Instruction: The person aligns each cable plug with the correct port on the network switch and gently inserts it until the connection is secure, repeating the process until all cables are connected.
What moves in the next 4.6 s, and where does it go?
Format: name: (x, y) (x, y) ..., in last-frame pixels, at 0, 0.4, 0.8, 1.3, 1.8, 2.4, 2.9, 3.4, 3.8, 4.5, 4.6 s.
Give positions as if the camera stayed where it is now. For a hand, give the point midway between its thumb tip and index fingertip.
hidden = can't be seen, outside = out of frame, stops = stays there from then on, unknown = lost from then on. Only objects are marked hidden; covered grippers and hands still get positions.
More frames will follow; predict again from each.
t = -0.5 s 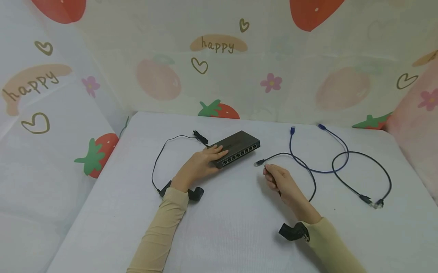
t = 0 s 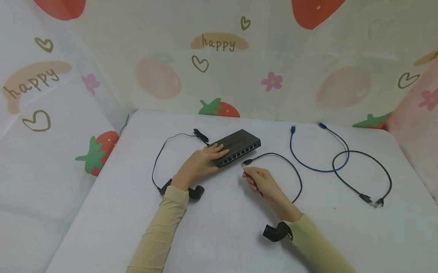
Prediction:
black ethernet cable: (301, 187) (291, 186) (287, 185) (287, 184) (285, 184) stops
right hand: (240, 171) (229, 169) (224, 167) (223, 167) stops

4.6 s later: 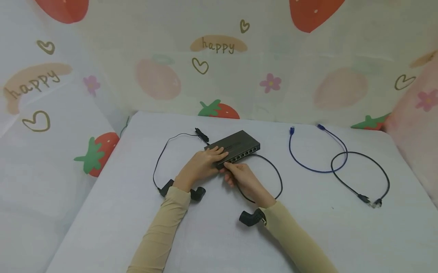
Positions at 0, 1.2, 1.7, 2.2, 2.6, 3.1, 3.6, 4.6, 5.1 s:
blue ethernet cable: (324, 172) (324, 172) (324, 172) (324, 172) (331, 172) (327, 172) (330, 174) (336, 180) (336, 183)
right hand: (220, 166) (239, 161) (262, 147) (279, 139) (286, 135) (286, 133) (288, 134) (285, 138) (278, 145)

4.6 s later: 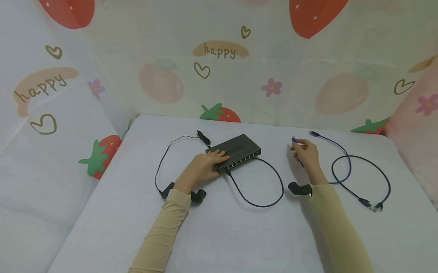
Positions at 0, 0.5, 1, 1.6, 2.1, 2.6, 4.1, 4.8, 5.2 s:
blue ethernet cable: (337, 183) (337, 186) (333, 190) (326, 195) (320, 198) (313, 199) (298, 199) stops
right hand: (286, 141) (279, 148) (271, 155) (262, 161) (256, 162) (249, 165) (233, 168) stops

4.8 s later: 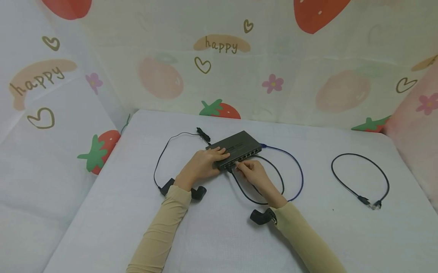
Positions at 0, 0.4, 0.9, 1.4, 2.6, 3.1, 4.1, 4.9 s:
right hand: (233, 165) (233, 165) (232, 165) (233, 164) (233, 165) (234, 165) (234, 166) (246, 166)

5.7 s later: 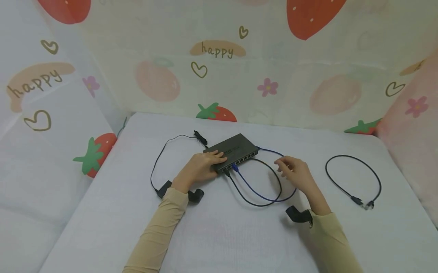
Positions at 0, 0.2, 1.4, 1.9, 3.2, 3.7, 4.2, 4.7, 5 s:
black ethernet cable: (352, 157) (352, 157) (352, 157) (352, 157) (324, 163) (333, 208) (341, 211) (359, 216) (351, 234)
right hand: (269, 161) (276, 160) (330, 182) (337, 189) (289, 166) (288, 160) (296, 172) (313, 170) (309, 168)

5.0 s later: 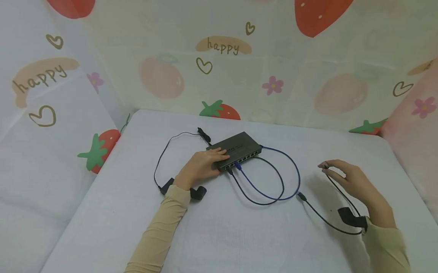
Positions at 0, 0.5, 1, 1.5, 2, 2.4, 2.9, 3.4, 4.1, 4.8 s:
black ethernet cable: (356, 234) (327, 201) (317, 182) (310, 191) (322, 190) (327, 190) (325, 201) (306, 223) (279, 228) (259, 224)
right hand: (314, 167) (345, 152) (348, 143) (335, 142) (353, 138) (356, 142) (343, 145) (308, 153) (274, 162) (250, 163)

